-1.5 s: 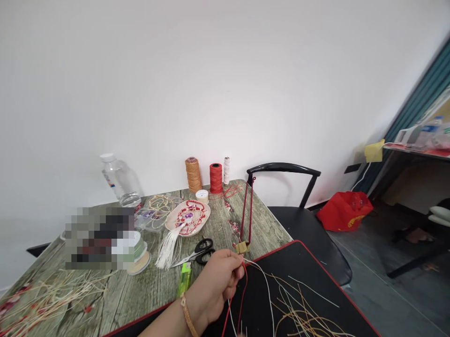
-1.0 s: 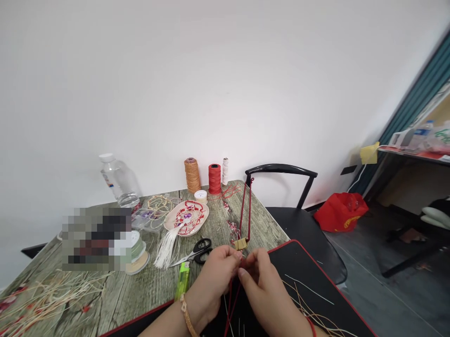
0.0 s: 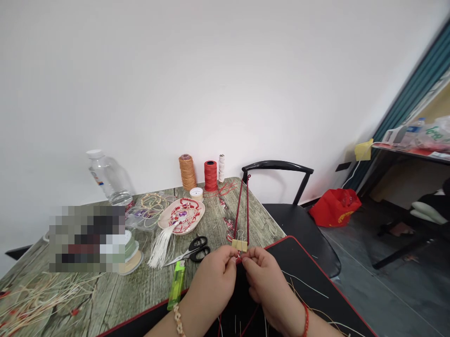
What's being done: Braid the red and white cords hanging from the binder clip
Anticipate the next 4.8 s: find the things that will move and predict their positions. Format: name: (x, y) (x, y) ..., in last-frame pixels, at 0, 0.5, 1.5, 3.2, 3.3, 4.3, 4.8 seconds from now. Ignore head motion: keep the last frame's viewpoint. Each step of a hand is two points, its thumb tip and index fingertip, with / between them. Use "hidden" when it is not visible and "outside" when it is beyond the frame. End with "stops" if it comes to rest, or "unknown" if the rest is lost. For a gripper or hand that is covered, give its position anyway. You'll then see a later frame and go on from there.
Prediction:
right hand: (241, 260)/(243, 261) (240, 260)/(244, 262) (239, 250)/(248, 259) (242, 251)/(246, 258) (241, 250)/(245, 258) (243, 258)/(247, 261) (242, 260)/(246, 265)

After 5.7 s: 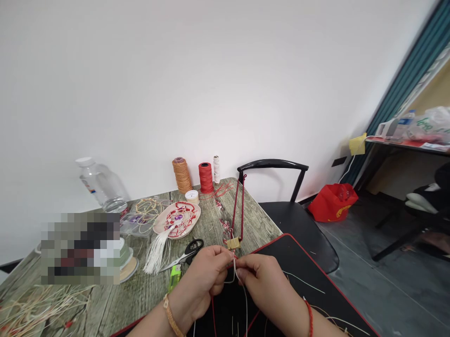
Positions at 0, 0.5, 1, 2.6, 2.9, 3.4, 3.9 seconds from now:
left hand: (236, 254)/(228, 262) (236, 255)/(230, 261) (238, 254)/(231, 262) (234, 248)/(229, 261) (236, 250)/(231, 261) (235, 258)/(240, 259) (234, 259)/(242, 257)
right hand: (241, 269)/(232, 282) (238, 269)/(236, 281) (242, 267)/(245, 277) (237, 286)/(236, 282) (233, 262)/(235, 258) (238, 259)/(241, 260) (235, 259)/(236, 263)

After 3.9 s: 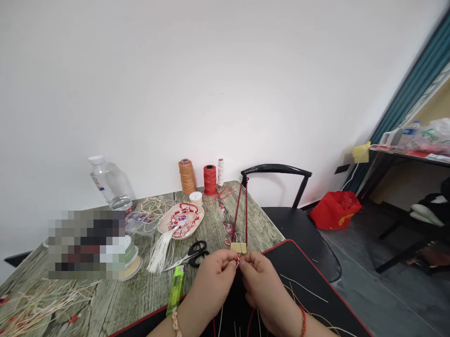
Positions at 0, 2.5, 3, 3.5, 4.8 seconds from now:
left hand: (238, 261)/(245, 260) (256, 295)/(258, 297) (244, 267)/(241, 264) (231, 267)/(238, 269) (240, 257)/(234, 267)
right hand: (239, 262)/(239, 266) (242, 257)/(248, 265) (237, 258)/(245, 269) (242, 265)/(245, 269) (249, 270)/(241, 280)

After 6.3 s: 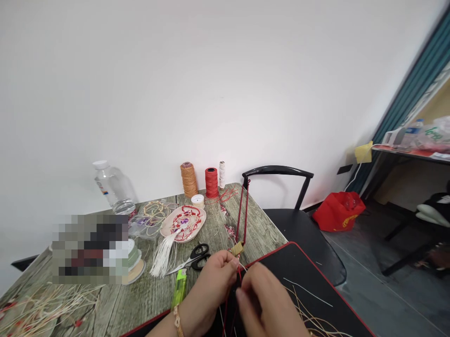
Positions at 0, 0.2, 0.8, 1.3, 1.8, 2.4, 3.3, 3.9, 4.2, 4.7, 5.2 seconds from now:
left hand: (241, 259)/(237, 269) (244, 259)/(239, 269) (243, 264)/(245, 268) (242, 265)/(247, 265) (241, 269)/(250, 267) (234, 270)/(243, 267) (240, 280)/(238, 284) (248, 308)/(248, 320) unknown
right hand: (247, 285)/(243, 291) (245, 276)/(245, 274) (248, 273)/(247, 268) (247, 274)/(246, 271) (244, 275)/(244, 271) (239, 261)/(246, 272) (241, 264)/(247, 269) (244, 262)/(250, 270) (246, 263)/(252, 271) (242, 262)/(246, 273) (245, 274)/(248, 278)

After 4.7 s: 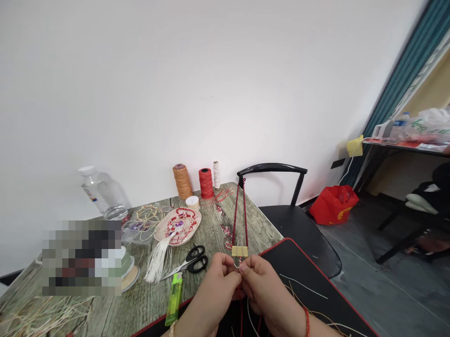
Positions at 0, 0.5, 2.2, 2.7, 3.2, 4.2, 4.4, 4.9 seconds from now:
left hand: (242, 276)/(236, 267) (232, 272)/(237, 272) (241, 265)/(234, 272) (238, 272)/(234, 277) (239, 264)/(233, 273) (238, 271)/(244, 266) stops
right hand: (237, 262)/(242, 273) (241, 274)/(244, 278) (246, 272)/(245, 285) unknown

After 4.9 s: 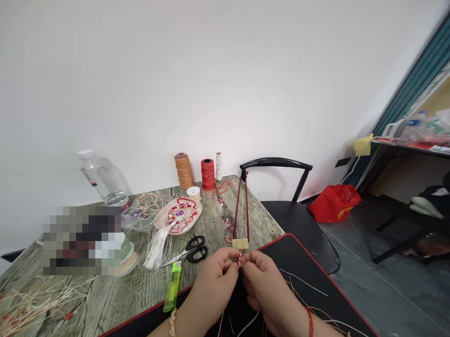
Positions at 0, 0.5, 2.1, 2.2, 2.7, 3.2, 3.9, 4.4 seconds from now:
left hand: (239, 263)/(245, 257) (230, 264)/(236, 270) unknown
right hand: (240, 267)/(241, 267) (237, 253)/(243, 266) (238, 258)/(246, 269) (239, 257)/(245, 270) (238, 261)/(242, 270) (242, 269)/(245, 276) (246, 268)/(244, 273) (243, 274)/(239, 286)

